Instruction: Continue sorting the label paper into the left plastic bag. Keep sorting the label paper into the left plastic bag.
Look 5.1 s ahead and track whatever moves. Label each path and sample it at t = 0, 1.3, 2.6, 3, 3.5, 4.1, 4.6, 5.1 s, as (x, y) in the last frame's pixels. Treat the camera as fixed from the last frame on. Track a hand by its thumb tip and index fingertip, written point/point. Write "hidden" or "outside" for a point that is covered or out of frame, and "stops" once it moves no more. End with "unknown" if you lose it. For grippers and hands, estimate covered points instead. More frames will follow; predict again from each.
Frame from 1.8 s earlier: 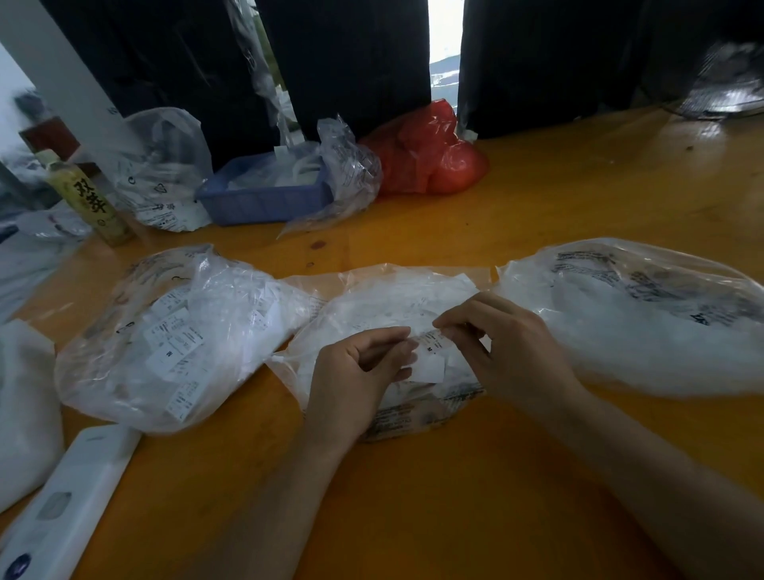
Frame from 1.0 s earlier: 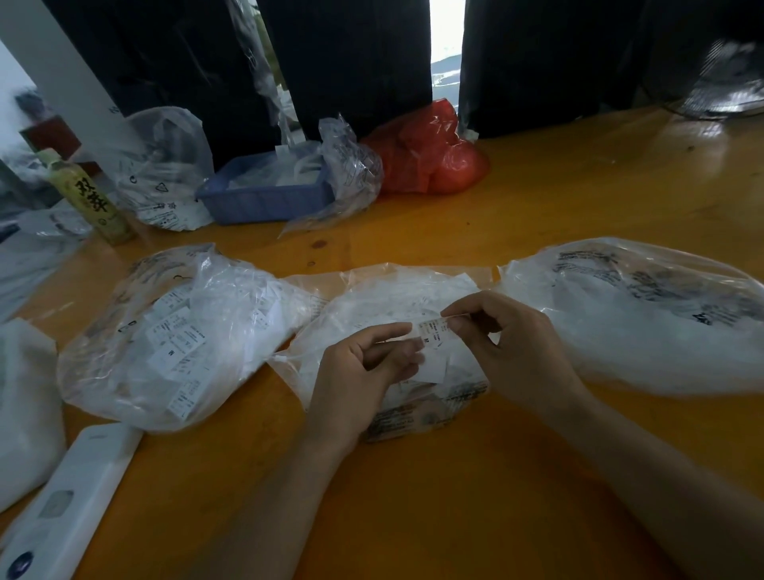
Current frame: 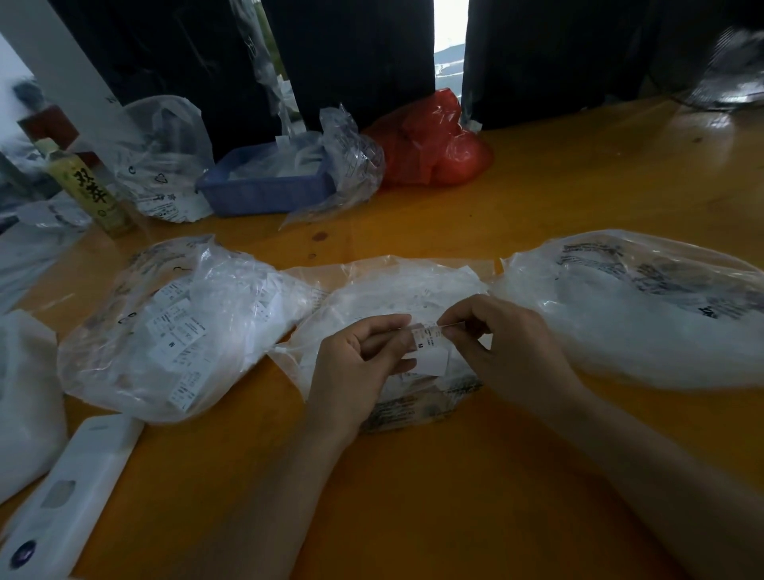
small white printed label: (426, 336) (411, 342) hidden hidden hidden hidden hidden hidden
small clear plastic pouch: hidden hidden hidden (525, 255) (430, 325) (422, 332) (423, 336) (422, 344)
left hand: (407, 331)/(407, 316) (411, 328)/(414, 310) (162, 333)/(177, 317) (142, 331)/(137, 277) (437, 326)/(422, 305) (414, 331)/(413, 316) (415, 336)/(408, 306) (414, 326)/(414, 322)
right hand: (448, 326)/(441, 320) (423, 345)/(415, 327) (590, 262)/(595, 296) (538, 257)/(536, 262) (432, 330)/(440, 335) (437, 325)/(435, 324) (438, 322)/(434, 300) (431, 328)/(439, 329)

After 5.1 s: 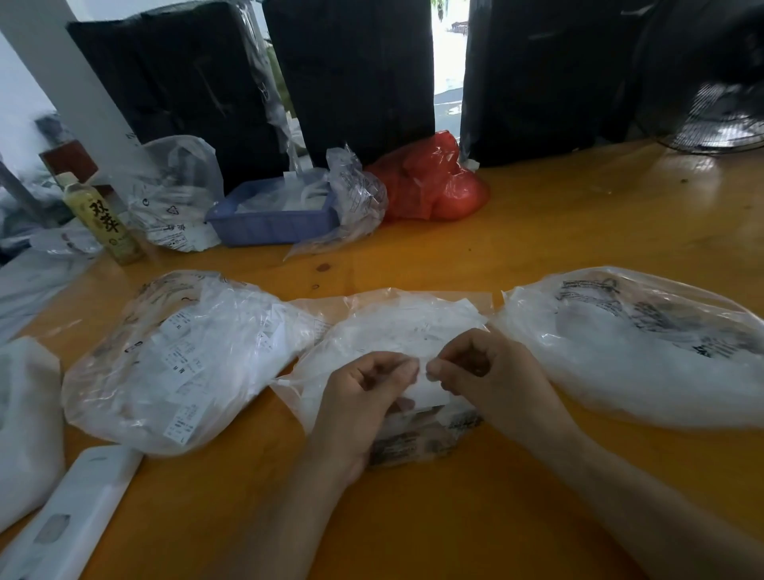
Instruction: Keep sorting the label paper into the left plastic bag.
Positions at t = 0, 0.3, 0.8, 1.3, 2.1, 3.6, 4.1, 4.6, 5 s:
small clear plastic pouch: (423, 378) (397, 363) (405, 361) (415, 361) (418, 361) (418, 357) hidden hidden hidden
small white printed label: hidden (425, 391) (452, 345) (440, 352) (466, 328) (418, 357) hidden hidden hidden
left hand: (414, 360)/(414, 356) (381, 353)/(377, 343) (391, 355)/(388, 346) (404, 365)/(405, 350) (404, 361)/(415, 351) (403, 362)/(399, 333) (174, 355)/(186, 346) (157, 345)/(163, 304) (415, 352)/(421, 332)
right hand: (431, 363)/(439, 363) (419, 403)/(416, 370) (459, 340)/(464, 338) (454, 345)/(447, 327) (462, 335)/(465, 334) (447, 351)/(447, 338) (606, 343)/(609, 356) (572, 290)/(565, 305) (455, 351)/(437, 339)

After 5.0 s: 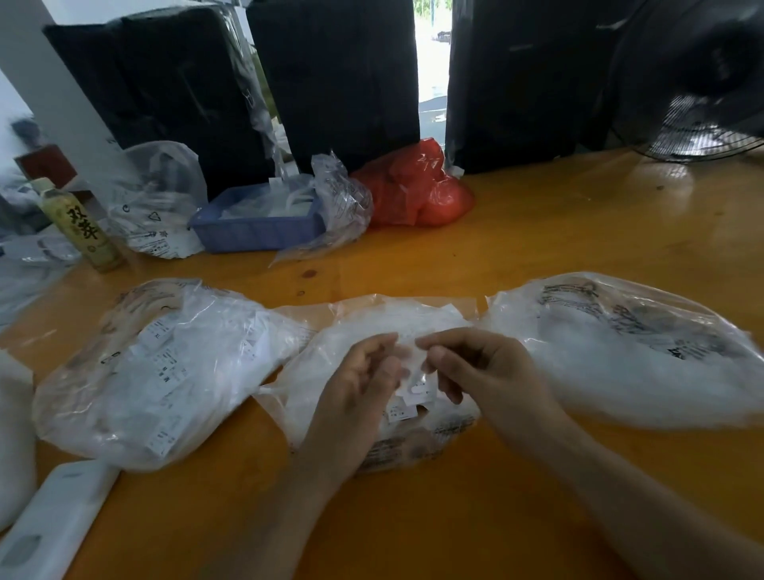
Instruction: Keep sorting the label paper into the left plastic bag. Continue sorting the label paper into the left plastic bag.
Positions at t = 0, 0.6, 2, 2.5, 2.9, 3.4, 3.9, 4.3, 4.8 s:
small clear plastic pouch: (412, 359) (413, 384) (383, 368) (386, 368) (394, 369) (402, 371) (401, 370) (405, 373) (412, 386)
small white printed label: hidden hidden (406, 389) (447, 338) (454, 349) (441, 359) (437, 360) (431, 368) (413, 387)
left hand: (397, 359)/(404, 338) (404, 373)/(410, 380) (370, 361)/(373, 353) (376, 363)/(377, 354) (385, 365)/(388, 353) (396, 370)/(398, 358) (389, 368)/(395, 359) (396, 372)/(398, 359) (402, 374)/(404, 361)
right hand: (437, 356)/(421, 345) (418, 368)/(418, 375) (420, 370)/(415, 375) (444, 350)/(451, 335) (444, 350)/(452, 353) (428, 362)/(428, 347) (435, 361)/(429, 353) (434, 365)/(426, 358) (422, 371)/(427, 328)

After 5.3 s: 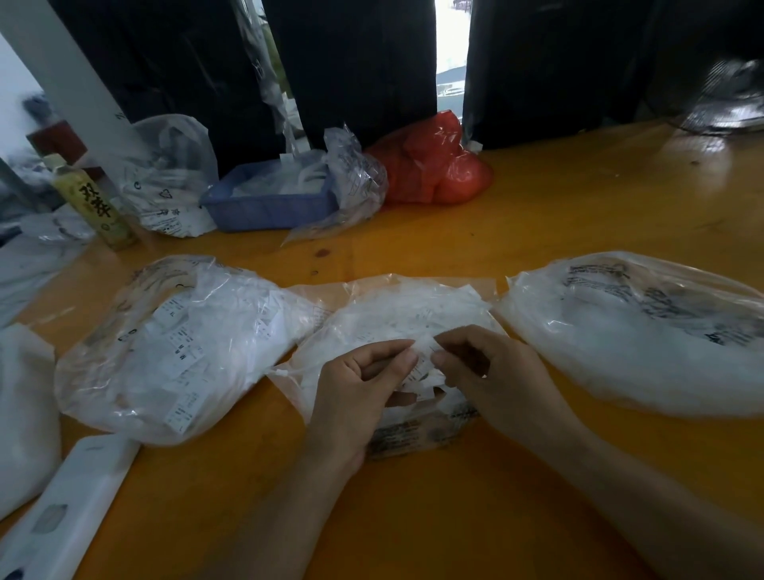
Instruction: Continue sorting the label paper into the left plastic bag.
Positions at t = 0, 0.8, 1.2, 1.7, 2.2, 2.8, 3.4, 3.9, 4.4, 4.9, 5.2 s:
small clear plastic pouch: (423, 362) (153, 324) hidden hidden hidden hidden hidden hidden hidden hidden hidden
small white printed label: (423, 365) (151, 329) hidden hidden hidden hidden hidden hidden hidden hidden hidden
small clear plastic pouch: hidden hidden hidden (507, 285) (429, 364) (399, 351) (398, 350) (413, 350) (411, 342) (431, 351) (428, 353)
small white printed label: hidden hidden hidden hidden hidden (418, 383) (459, 348) (454, 336) (467, 324) (463, 336) (455, 341)
left hand: (412, 351)/(412, 335) (163, 320)/(162, 306) (181, 346)/(181, 341) (261, 298)/(266, 282) (418, 348)/(424, 351) (392, 337)/(395, 334) (395, 340)/(402, 344) (403, 351)/(395, 345) (402, 343)/(403, 329) (427, 362)/(422, 358) (425, 365)/(421, 358)
right hand: (433, 358)/(429, 334) (603, 300)/(592, 299) (614, 306)/(601, 333) (532, 279)/(535, 281) (435, 353)/(437, 351) (427, 371)/(421, 363) (466, 320)/(474, 321) (455, 332)/(470, 302) (464, 321)/(462, 328) (456, 333)/(444, 322) (455, 340)/(443, 329)

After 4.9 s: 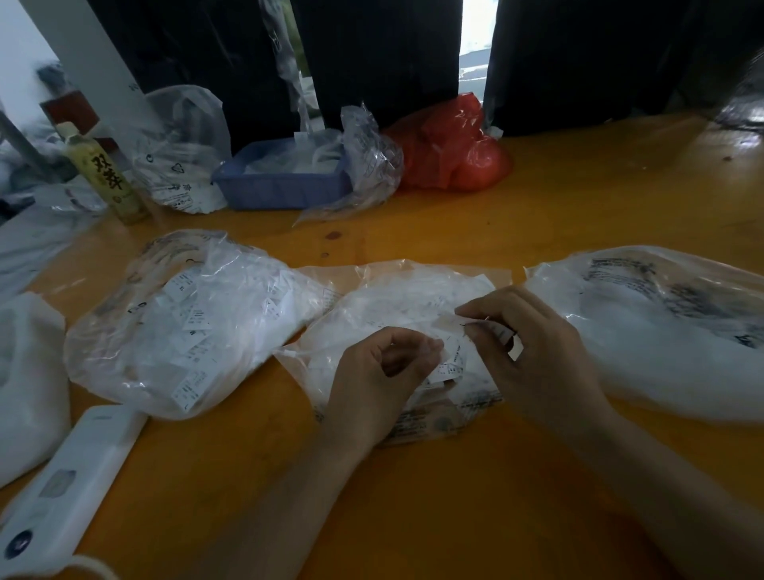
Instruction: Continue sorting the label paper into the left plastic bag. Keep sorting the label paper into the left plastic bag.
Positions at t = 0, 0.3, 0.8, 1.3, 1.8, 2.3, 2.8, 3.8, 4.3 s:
small clear plastic pouch: (443, 340) (440, 341) (441, 347) (443, 363) (441, 367) (430, 339) (175, 312) hidden hidden
small white printed label: (479, 325) (470, 330) (452, 339) (447, 362) (441, 373) (430, 342) (174, 313) hidden hidden
small clear plastic pouch: hidden hidden hidden hidden hidden hidden hidden (474, 304) (453, 345)
left hand: (439, 350)/(434, 346) (436, 353)/(433, 346) (433, 358)/(434, 345) (435, 357)/(443, 348) (438, 353)/(441, 340) (425, 340)/(421, 316) (174, 315)/(188, 296) (399, 303)/(404, 284) (454, 347)/(439, 318)
right hand: (472, 322)/(459, 310) (471, 329)/(457, 317) (467, 337)/(453, 324) (465, 345)/(447, 333) (456, 346)/(444, 330) (462, 339)/(459, 323) (599, 313)/(594, 308) (505, 313)/(491, 300) (479, 334)/(464, 316)

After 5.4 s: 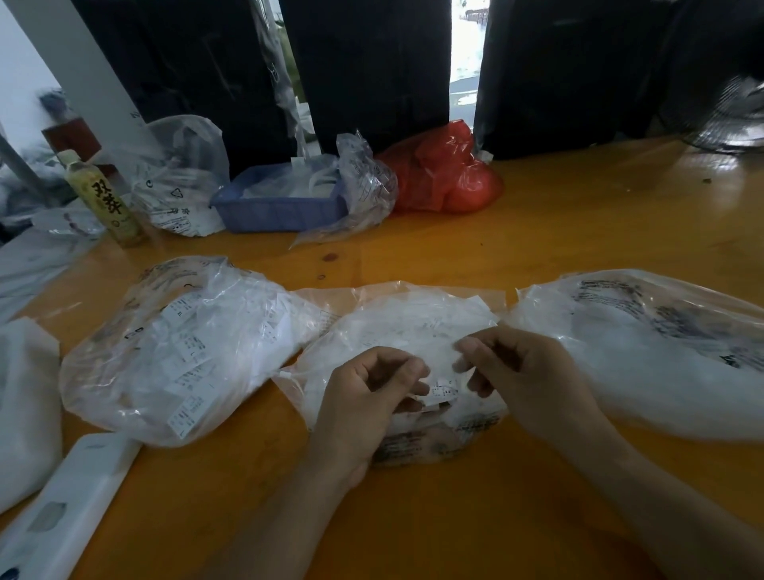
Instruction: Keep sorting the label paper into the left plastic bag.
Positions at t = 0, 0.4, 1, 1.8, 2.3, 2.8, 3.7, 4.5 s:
small clear plastic pouch: (424, 370) (405, 360) (396, 352) (395, 347) (391, 343) (404, 349) (413, 358) (418, 373)
small white printed label: hidden hidden hidden (452, 386) (458, 351) (478, 329) (440, 358) (418, 375)
left hand: (419, 359)/(421, 360) (394, 348)/(391, 342) (381, 342)/(390, 340) (378, 340)/(394, 337) (376, 340)/(391, 335) (387, 347)/(401, 341) (400, 350)/(408, 338) (423, 361)/(427, 344)
right hand: (468, 342)/(458, 348) (620, 329)/(629, 322) (435, 384)/(445, 352) (430, 393)/(428, 370) (449, 355)/(453, 354) (472, 341)/(478, 333) (464, 359)/(454, 353) (446, 364)/(440, 354)

